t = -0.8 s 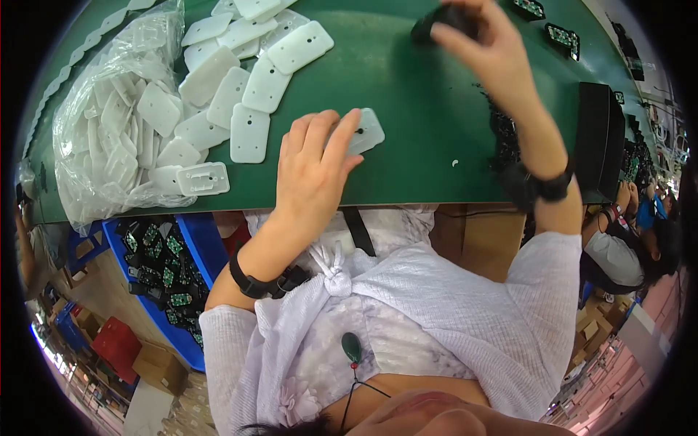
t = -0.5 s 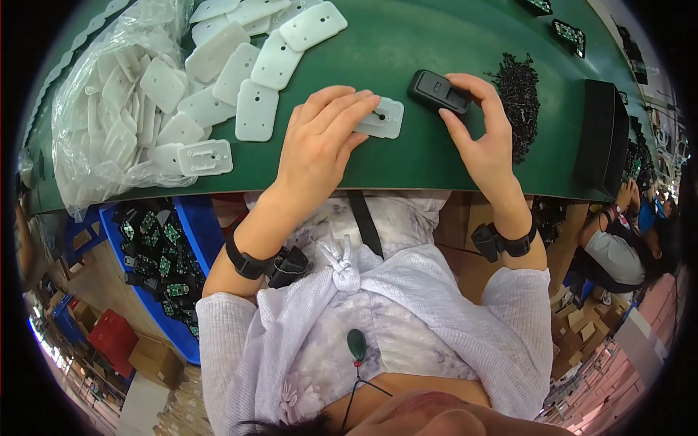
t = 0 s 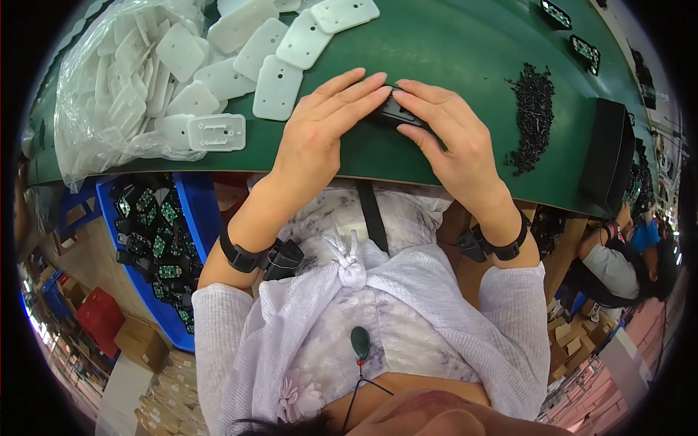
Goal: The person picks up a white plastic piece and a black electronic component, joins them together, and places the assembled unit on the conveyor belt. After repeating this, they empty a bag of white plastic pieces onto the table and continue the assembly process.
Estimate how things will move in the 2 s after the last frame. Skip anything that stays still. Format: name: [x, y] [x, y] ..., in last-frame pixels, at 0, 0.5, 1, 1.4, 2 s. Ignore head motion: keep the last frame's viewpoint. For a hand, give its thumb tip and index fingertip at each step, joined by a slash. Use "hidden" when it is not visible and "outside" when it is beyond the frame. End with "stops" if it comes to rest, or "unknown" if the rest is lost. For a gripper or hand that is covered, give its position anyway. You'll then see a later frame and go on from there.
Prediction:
black electronic component: [398, 109] [400, 107] [405, 69] [426, 8] outside
white plastic cover plate: [406, 102] [411, 97] [416, 91] outside outside
left hand: [340, 115]/[384, 89] [358, 125]/[387, 91] [396, 103]/[392, 92] [360, 55]/[340, 10] [348, 30]/outside
right hand: [410, 125]/[401, 94] [414, 124]/[403, 92] [426, 95]/[431, 56] outside outside

